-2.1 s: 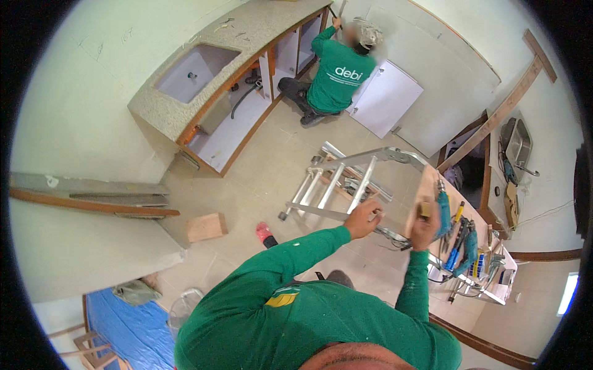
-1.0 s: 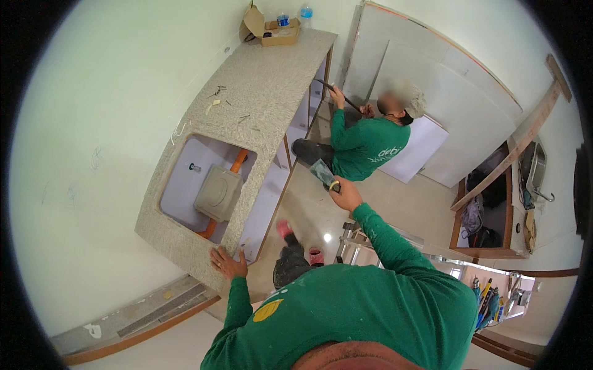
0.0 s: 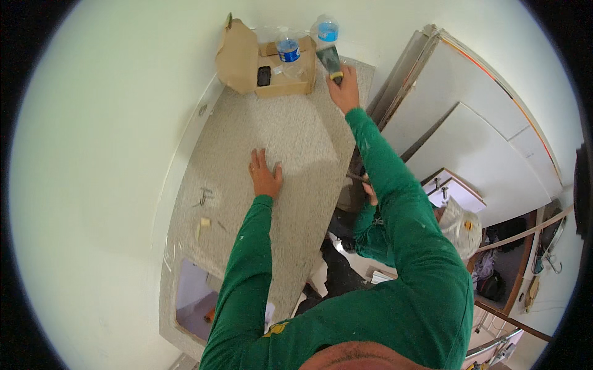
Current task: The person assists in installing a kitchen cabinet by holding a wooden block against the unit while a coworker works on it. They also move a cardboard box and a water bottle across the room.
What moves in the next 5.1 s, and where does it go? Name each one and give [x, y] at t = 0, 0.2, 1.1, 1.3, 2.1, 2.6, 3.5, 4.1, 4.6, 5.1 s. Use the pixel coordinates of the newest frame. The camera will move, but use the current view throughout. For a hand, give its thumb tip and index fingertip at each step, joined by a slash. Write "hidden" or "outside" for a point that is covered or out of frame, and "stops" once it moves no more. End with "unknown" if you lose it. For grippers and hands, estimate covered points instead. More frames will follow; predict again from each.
putty knife with black and yellow handle: [334, 68] [331, 18] [330, 24] [331, 31] [303, 84] [265, 120] [156, 250] outside outside outside
open cardboard box with contents: [275, 68] [275, 68] [271, 79] [267, 100] [251, 200] [225, 250] [231, 361] outside outside outside
water bottle with light blue label: [326, 31] [331, 35] [330, 46] [329, 52] [313, 103] [291, 126] [191, 218] [192, 339] outside outside
left hand: [279, 170]/[263, 154] [287, 161]/[269, 146] [276, 113]/[273, 108] [272, 138]/[269, 133] [261, 243]/[257, 238] [247, 282]/[239, 279] [273, 359]/[266, 362] outside outside outside
right hand: [329, 78]/[338, 64] [331, 26]/[338, 15] [333, 33]/[334, 24] [334, 40]/[335, 31] [304, 94]/[307, 81] [268, 137]/[273, 119] [170, 258]/[169, 243] outside/[178, 368] outside outside

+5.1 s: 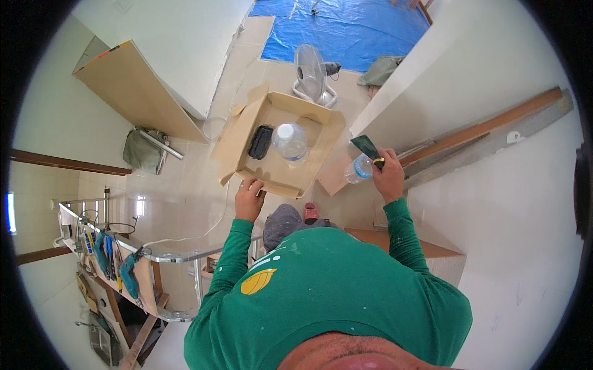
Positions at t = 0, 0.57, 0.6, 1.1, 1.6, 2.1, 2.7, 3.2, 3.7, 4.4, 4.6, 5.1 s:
putty knife with black and yellow handle: [372, 154] [305, 81] [300, 76] [275, 35] [289, 0] [312, 2] outside outside outside outside outside outside
open cardboard box with contents: [281, 145] [222, 74] [219, 69] [215, 25] outside outside outside outside outside outside outside outside
water bottle with light blue label: [361, 168] [301, 93] [296, 89] [274, 43] [281, 8] [300, 7] outside outside outside outside outside outside
left hand: [263, 192]/[261, 186] [215, 119]/[213, 112] [212, 112]/[210, 105] [206, 58]/[204, 53] [220, 19]/[219, 15] outside outside outside outside outside outside outside
right hand: [375, 163]/[377, 148] [309, 89]/[310, 80] [305, 85]/[306, 75] [279, 36]/[281, 32] [286, 3]/[290, 1] [308, 3]/[313, 4] outside outside outside outside outside outside

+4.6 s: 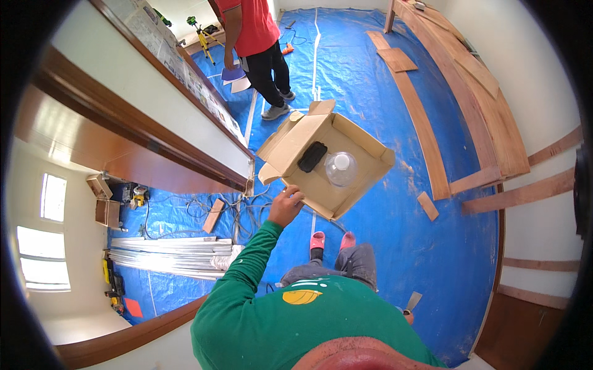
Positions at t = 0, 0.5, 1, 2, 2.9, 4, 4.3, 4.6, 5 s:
putty knife with black and yellow handle: [410, 305] [452, 234] [446, 225] [456, 188] [487, 123] [498, 88] [502, 88] [504, 66] [447, 42]
open cardboard box with contents: [329, 162] [372, 113] [394, 85] [430, 65] [463, 63] [471, 68] [476, 71] stops
water bottle with light blue label: [401, 297] [425, 240] [417, 239] [427, 203] [467, 145] [486, 103] [490, 103] [494, 88] [498, 91]
left hand: [301, 203]/[301, 198] [347, 150]/[349, 143] [369, 108]/[371, 103] [409, 72]/[411, 68] [445, 63]/[448, 60] [465, 75]/[467, 74] [464, 78]/[468, 75] [453, 68]/[451, 68] [448, 43]/[449, 49]
right hand: [400, 311]/[407, 312] [442, 238]/[445, 242] [438, 228]/[444, 232] [448, 186]/[453, 193] [484, 121]/[488, 126] [496, 88]/[499, 90] [500, 87]/[504, 89] [498, 63]/[501, 66] [450, 44]/[448, 42]

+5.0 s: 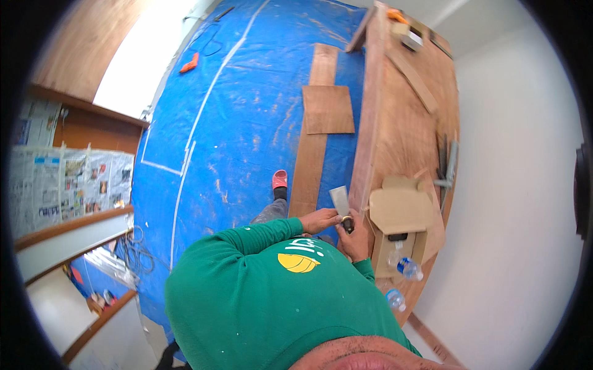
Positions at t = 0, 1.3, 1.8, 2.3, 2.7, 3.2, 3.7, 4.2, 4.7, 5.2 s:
putty knife with black and yellow handle: [344, 212] hidden [186, 209] [273, 256] [271, 262] [238, 273] [217, 271] [202, 291] [183, 314] [175, 315]
left hand: [341, 217]/[343, 218] [254, 246]/[259, 255] [191, 199]/[197, 213] [277, 246]/[287, 250] [271, 255]/[276, 251] [235, 267]/[244, 264] [214, 265]/[220, 262] [198, 286]/[203, 284] [180, 309]/[184, 308] [173, 312]/[177, 311]
right hand: [339, 225]/[351, 209] [299, 117]/[303, 116] [339, 140]/[342, 138] [244, 62]/[245, 62] [194, 135]/[194, 134] [170, 157]/[173, 157] [147, 169]/[150, 167] [125, 221]/[127, 218] [125, 228]/[127, 225] [115, 260]/[117, 256]

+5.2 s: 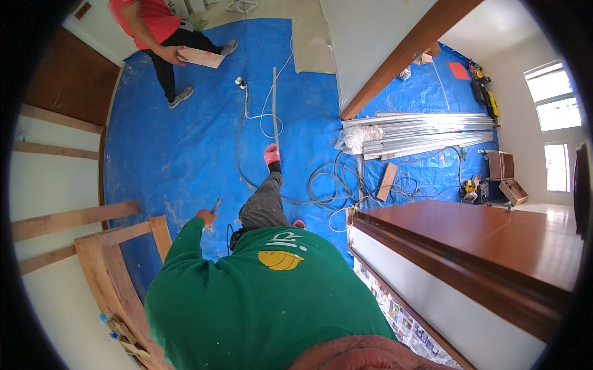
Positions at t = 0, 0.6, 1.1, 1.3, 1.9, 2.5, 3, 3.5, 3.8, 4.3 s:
putty knife with black and yellow handle: [215, 209] [221, 105] [222, 109] [232, 97] [243, 23] [234, 26] outside outside outside outside
left hand: [218, 215]/[211, 224] [225, 109]/[217, 119] [231, 110]/[224, 122] [243, 99]/[232, 108] [249, 22]/[246, 29] [243, 25]/[240, 30] outside/[234, 2] outside outside outside
right hand: [342, 237]/[341, 238] [336, 160]/[337, 166] [351, 108]/[352, 112] [353, 89]/[352, 91] [345, 45]/[345, 49] [335, 18]/[335, 19] outside outside outside outside

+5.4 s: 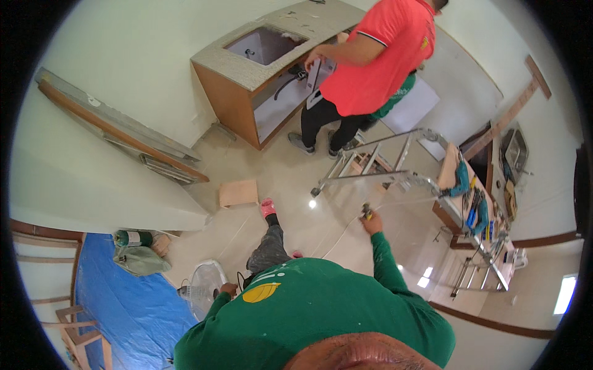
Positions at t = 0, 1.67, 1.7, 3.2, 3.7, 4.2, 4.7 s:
putty knife with black and yellow handle: [367, 212] hidden hidden [188, 213] [197, 176] [174, 188] [163, 194]
left hand: [239, 286]/[236, 287] [262, 149]/[267, 152] [265, 151]/[270, 155] [194, 203]/[200, 204] [204, 169]/[210, 172] [182, 185]/[187, 189] [171, 191]/[176, 195]
right hand: [358, 219]/[366, 212] [355, 245]/[355, 242] [355, 246]/[356, 243] [256, 92]/[253, 97] [256, 94]/[254, 101] [260, 91]/[257, 99] [261, 91]/[259, 99]

